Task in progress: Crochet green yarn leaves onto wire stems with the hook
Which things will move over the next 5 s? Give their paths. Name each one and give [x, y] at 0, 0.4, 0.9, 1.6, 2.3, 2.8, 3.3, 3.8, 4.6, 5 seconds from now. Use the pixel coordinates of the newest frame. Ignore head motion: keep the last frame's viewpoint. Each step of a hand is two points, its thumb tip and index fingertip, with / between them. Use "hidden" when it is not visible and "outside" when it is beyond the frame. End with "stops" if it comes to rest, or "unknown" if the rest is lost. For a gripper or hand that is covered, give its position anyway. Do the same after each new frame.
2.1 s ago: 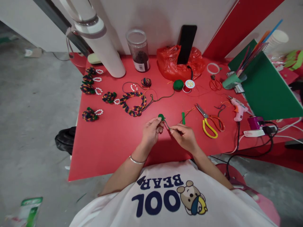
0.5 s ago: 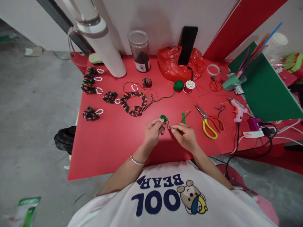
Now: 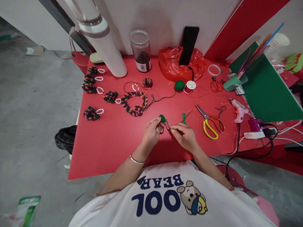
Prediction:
green crocheted leaf with yarn tail: [162, 119] [163, 119] [164, 119] [165, 120] [164, 120] [164, 119] [164, 120] [169, 122] [168, 122] [166, 121]
left hand: [161, 117]/[161, 122] [163, 118]/[163, 123] [161, 117]/[163, 122] [165, 119]/[164, 124] [162, 117]/[162, 122] [162, 117]/[162, 122] [162, 117]/[162, 122] [168, 121]/[167, 124] [168, 121]/[167, 123] [164, 119]/[164, 122]

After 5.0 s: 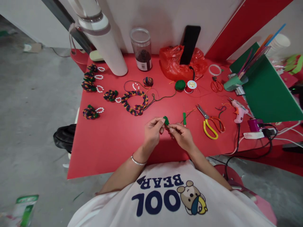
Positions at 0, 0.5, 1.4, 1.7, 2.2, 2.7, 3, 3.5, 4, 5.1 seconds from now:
green crocheted leaf with yarn tail: [166, 120] [165, 119] [166, 119] [165, 119] [166, 120] [165, 120] [166, 120] [167, 121] [169, 122] [172, 132]
thin metal crochet hook: hidden [169, 127] [169, 128] [169, 128] [169, 127] [169, 127] [169, 127] hidden hidden [172, 118]
left hand: [165, 118]/[164, 122] [164, 118]/[163, 121] [164, 118]/[163, 123] [164, 118]/[162, 123] [164, 118]/[163, 123] [164, 118]/[163, 121] [165, 118]/[164, 121] [166, 119]/[165, 123] [170, 120]/[168, 126] [176, 127]/[173, 131]
right hand: [170, 128]/[167, 128] [171, 129]/[167, 128] [173, 130]/[168, 130] [173, 130]/[168, 129] [172, 129]/[168, 128] [172, 129]/[168, 129] [172, 129]/[168, 129] [172, 128]/[168, 128] [169, 125]/[173, 124] [170, 116]/[172, 121]

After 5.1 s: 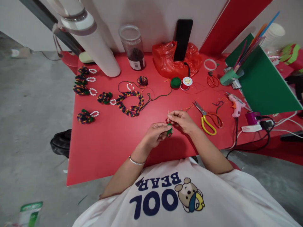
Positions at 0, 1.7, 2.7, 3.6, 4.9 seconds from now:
green crocheted leaf with yarn tail: [169, 131] [173, 124] [172, 127] [166, 117] [163, 114]
thin metal crochet hook: [169, 117] [177, 113] [181, 126] [174, 100] [173, 103]
left hand: [173, 126]/[171, 130] [166, 118]/[166, 122] [175, 128]/[171, 131] [167, 120]/[164, 118] [164, 117]/[157, 111]
right hand: [167, 116]/[169, 120] [174, 113]/[175, 116] [177, 110]/[178, 112] [172, 104]/[168, 106] [166, 115]/[166, 107]

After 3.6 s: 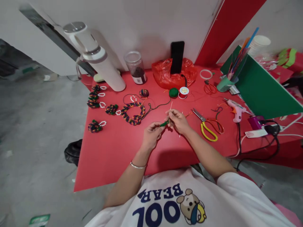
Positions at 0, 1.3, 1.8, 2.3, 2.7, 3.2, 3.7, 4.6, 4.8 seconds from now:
thin metal crochet hook: [170, 108] [171, 111] [169, 111] [168, 109] [168, 111] [168, 111] [164, 113] [168, 110] [169, 110]
left hand: [165, 126]/[163, 125] [162, 124]/[156, 118] [162, 123]/[159, 124] [163, 125]/[159, 124] [163, 124]/[159, 123] [164, 126]/[161, 124] [163, 127]/[161, 122] [166, 126]/[165, 123] [165, 127]/[165, 125]
right hand: [169, 112]/[166, 114] [164, 122]/[164, 115] [164, 123]/[163, 115] [166, 122]/[163, 114] [165, 122]/[164, 112] [166, 123]/[163, 111] [165, 123]/[161, 112] [165, 118]/[165, 111] [166, 117]/[165, 116]

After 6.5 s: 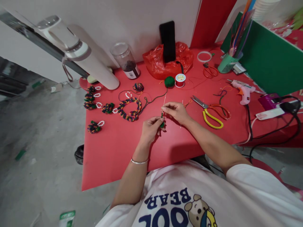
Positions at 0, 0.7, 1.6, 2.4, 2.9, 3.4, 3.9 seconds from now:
green crocheted leaf with yarn tail: [163, 124] [164, 125] [166, 126] [160, 115] [158, 114] [155, 114] [144, 112]
thin metal crochet hook: [164, 102] [165, 101] [166, 98] [158, 108] [157, 109] [161, 107] [164, 105]
left hand: [166, 118]/[164, 120] [168, 119]/[166, 122] [168, 121]/[167, 123] [161, 115]/[160, 115] [156, 115]/[152, 113] [155, 114]/[154, 116] [146, 111]/[145, 114]
right hand: [161, 108]/[163, 111] [162, 107]/[162, 109] [164, 104]/[164, 106] [162, 111]/[163, 114] [161, 113]/[160, 115] [161, 116]/[154, 113] [163, 114]/[156, 113]

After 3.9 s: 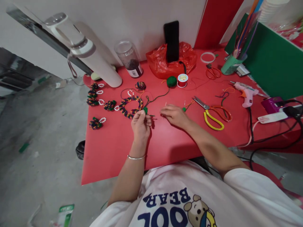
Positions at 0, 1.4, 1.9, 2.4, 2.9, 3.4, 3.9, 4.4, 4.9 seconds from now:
green crocheted leaf with yarn tail: [145, 110] [160, 111] [160, 111] [161, 114] [159, 115] [160, 116] [160, 113] stops
thin metal crochet hook: [166, 105] hidden hidden [162, 90] stops
right hand: [164, 113]/[157, 112] [164, 106]/[162, 108] [166, 104]/[163, 106] [161, 112]/[160, 113] [161, 111]/[162, 114] [160, 112]/[161, 114] [160, 111]/[163, 114] [162, 111]/[163, 114] [160, 113]/[159, 114]

